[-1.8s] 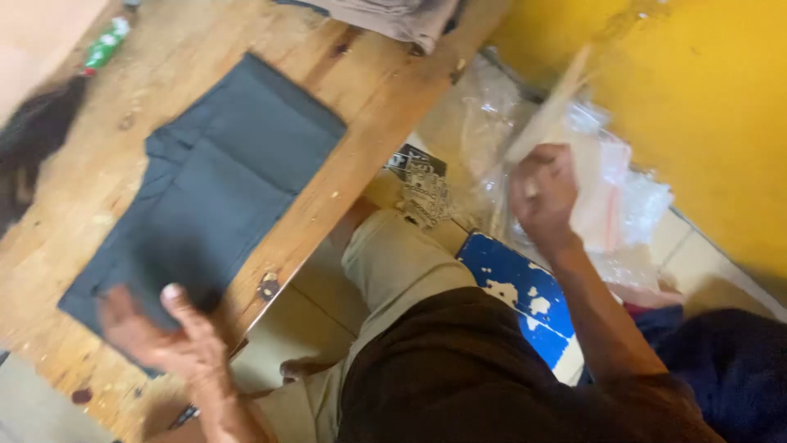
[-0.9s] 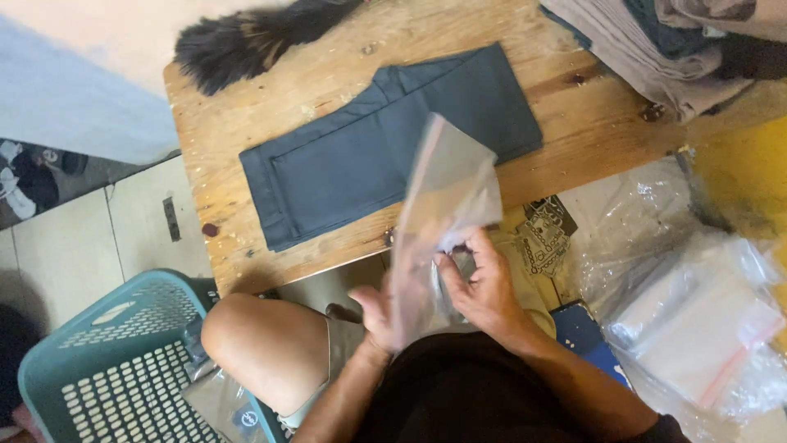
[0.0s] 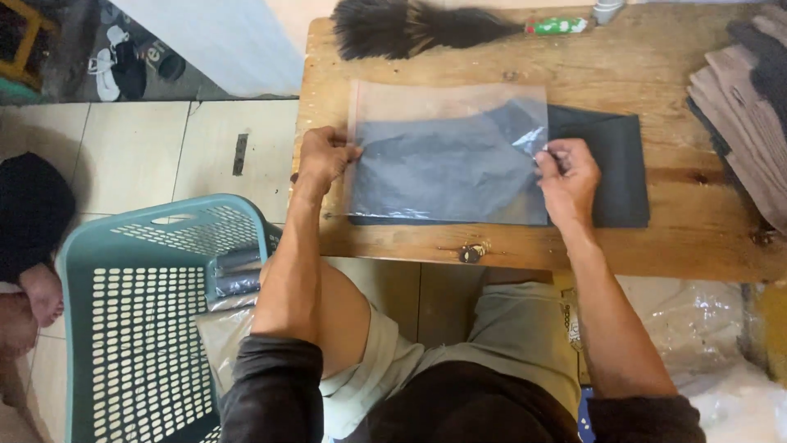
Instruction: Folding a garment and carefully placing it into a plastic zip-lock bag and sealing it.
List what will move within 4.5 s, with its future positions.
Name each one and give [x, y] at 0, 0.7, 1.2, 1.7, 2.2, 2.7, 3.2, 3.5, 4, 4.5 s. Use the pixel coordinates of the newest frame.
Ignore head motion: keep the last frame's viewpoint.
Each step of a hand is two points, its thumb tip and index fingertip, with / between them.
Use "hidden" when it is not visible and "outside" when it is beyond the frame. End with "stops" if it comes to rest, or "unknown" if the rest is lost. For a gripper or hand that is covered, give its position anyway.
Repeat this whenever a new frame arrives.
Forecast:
right hand: [542, 155]/[548, 149] [528, 152]/[542, 143] [529, 153]/[543, 144] [530, 156]/[541, 145] [528, 156]/[538, 146] [540, 107]/[542, 106] [531, 106]/[541, 105] [532, 106]/[541, 104] [544, 132]/[561, 131] [514, 167]/[534, 149]

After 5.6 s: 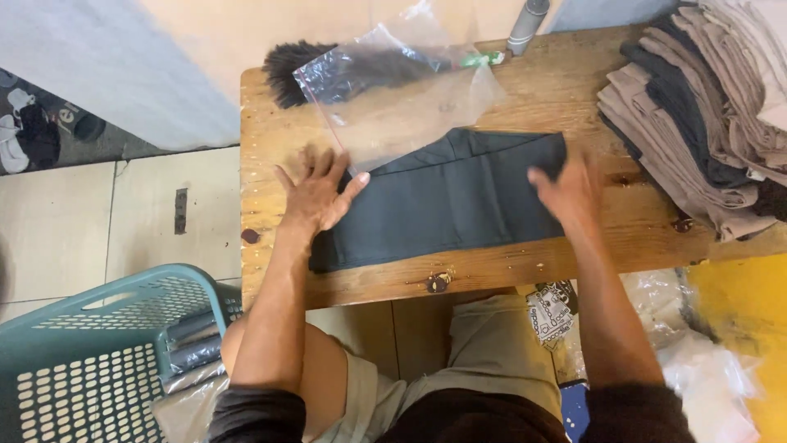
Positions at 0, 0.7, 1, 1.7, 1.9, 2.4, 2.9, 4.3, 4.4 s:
dark grey trousers: [440, 201] [428, 221] [422, 215] [424, 220] [418, 218] [424, 220] [457, 215] [433, 216] [433, 213]
left hand: [370, 175]/[351, 156] [388, 176]/[413, 206] [414, 214]/[406, 205] [465, 229]/[482, 208] [472, 225]/[476, 198] [489, 234]/[478, 215] [504, 239]/[488, 158] [501, 252]/[482, 167] [490, 215]/[482, 166]
right hand: [534, 169]/[573, 148] [472, 233]/[470, 227] [401, 282]/[409, 255] [557, 178]/[512, 158] [531, 191]/[491, 165] [521, 240]/[547, 205] [557, 224]/[573, 212] [521, 231]/[520, 220] [521, 231]/[517, 221]

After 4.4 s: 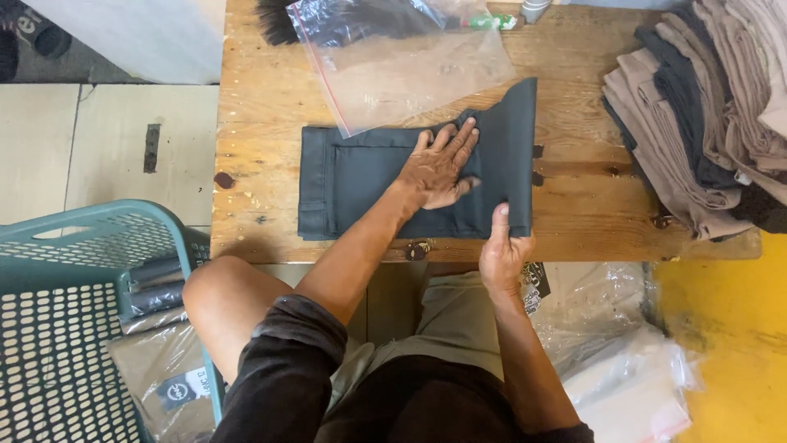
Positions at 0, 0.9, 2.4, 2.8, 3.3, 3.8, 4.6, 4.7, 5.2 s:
dark grey trousers: [418, 177] [398, 177] [397, 179] [395, 176] [397, 173] [392, 175] stops
left hand: [476, 185]/[475, 134] [416, 118]/[424, 127] [386, 157]/[377, 114] [384, 153]/[381, 105] [383, 152]/[391, 115] [391, 152]/[396, 127] [379, 162]/[378, 136] stops
right hand: [505, 205]/[502, 194] [433, 218]/[426, 182] [461, 111]/[466, 97] [453, 142]/[459, 115] [486, 119]/[477, 117] [419, 169]/[443, 133] [475, 117]/[474, 113] [481, 101]/[478, 94] [456, 103]/[460, 97]

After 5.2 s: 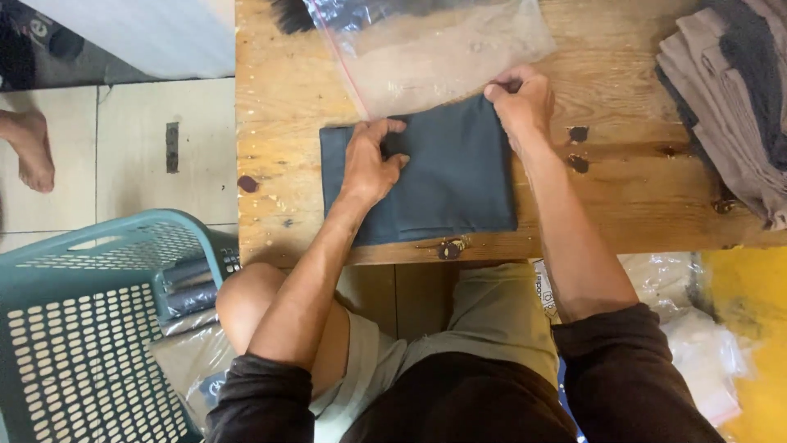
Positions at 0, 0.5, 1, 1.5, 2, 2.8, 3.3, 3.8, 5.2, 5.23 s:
dark grey trousers: [418, 175] [417, 173] [420, 171] [438, 192] [470, 204] [482, 202] [512, 190] [512, 188] [520, 193] [520, 193]
clear zip-lock bag: [428, 47] [428, 47] [428, 47] [428, 47] [428, 47] [428, 47] [428, 47] [337, 80] [331, 129] [333, 130]
left hand: [403, 158]/[403, 128] [404, 156]/[402, 122] [447, 191]/[415, 135] [481, 234]/[430, 160] [465, 227]/[427, 165] [482, 226]/[444, 176] [445, 174]/[435, 157] [376, 160]/[356, 152] [410, 162]/[398, 125] [412, 167]/[399, 129]
right hand: [490, 90]/[494, 83] [461, 162]/[475, 129] [439, 171]/[467, 129] [464, 186]/[480, 140] [470, 196]/[468, 151] [486, 164]/[527, 129] [485, 171]/[506, 110] [481, 172]/[502, 126] [431, 128]/[432, 118] [432, 128]/[433, 118]

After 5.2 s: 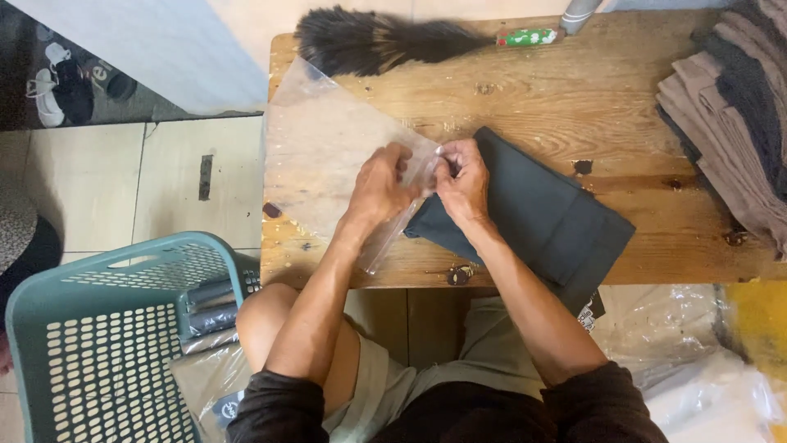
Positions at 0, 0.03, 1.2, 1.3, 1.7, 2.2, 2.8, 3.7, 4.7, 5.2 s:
dark grey trousers: [526, 221] [526, 221] [526, 221] [526, 221] [526, 221] [526, 221] [526, 221] [520, 220] [508, 231] [509, 199]
clear zip-lock bag: [344, 160] [347, 161] [338, 166] [336, 167] [333, 172] [330, 167] [335, 157] [346, 161] [349, 177] [344, 173]
left hand: [420, 192]/[410, 158] [421, 196]/[410, 162] [395, 171]/[402, 165] [394, 178]/[405, 170] [401, 191]/[400, 146] [409, 188]/[391, 135] [373, 174]/[363, 119] [404, 180]/[415, 147] [413, 205]/[433, 167] [405, 209]/[419, 166]
right hand: [440, 161]/[441, 152] [441, 160]/[441, 151] [447, 159]/[449, 151] [445, 159]/[449, 151] [408, 180]/[443, 142] [424, 166]/[441, 145] [428, 171]/[437, 152] [430, 233]/[418, 228] [441, 288]/[422, 282] [433, 242]/[416, 228]

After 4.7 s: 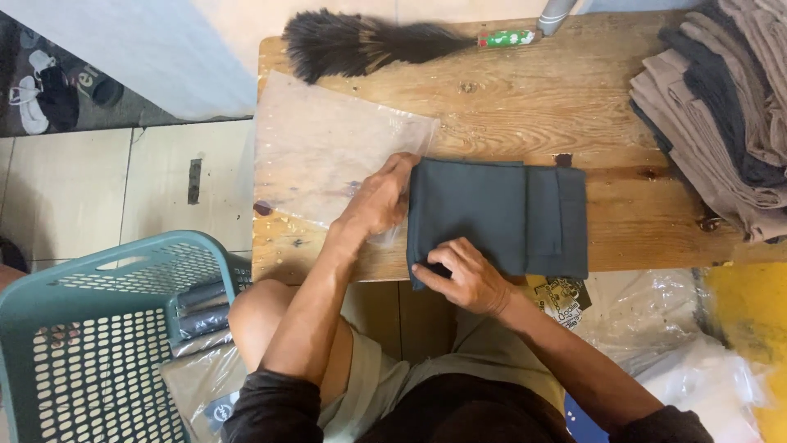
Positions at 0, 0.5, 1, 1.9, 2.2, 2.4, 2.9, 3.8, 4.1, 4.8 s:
dark grey trousers: [494, 220] [494, 192] [493, 191] [492, 188] [492, 188] [494, 188] [493, 187] [494, 190] [492, 190] [490, 198]
left hand: [402, 198]/[420, 161] [394, 202]/[407, 161] [392, 203]/[397, 180] [393, 213]/[399, 199] [395, 210]/[402, 200] [400, 214]/[404, 208] [395, 204]/[402, 200] [401, 212]/[408, 208] [399, 209]/[408, 204] [391, 223]/[394, 213]
right hand: [431, 275]/[413, 271] [423, 234]/[405, 220] [399, 247]/[399, 225] [411, 222]/[407, 224] [412, 220]/[409, 222] [418, 217]/[415, 220] [413, 220]/[413, 222] [397, 235]/[406, 236] [392, 231]/[403, 233] [399, 241]/[402, 232]

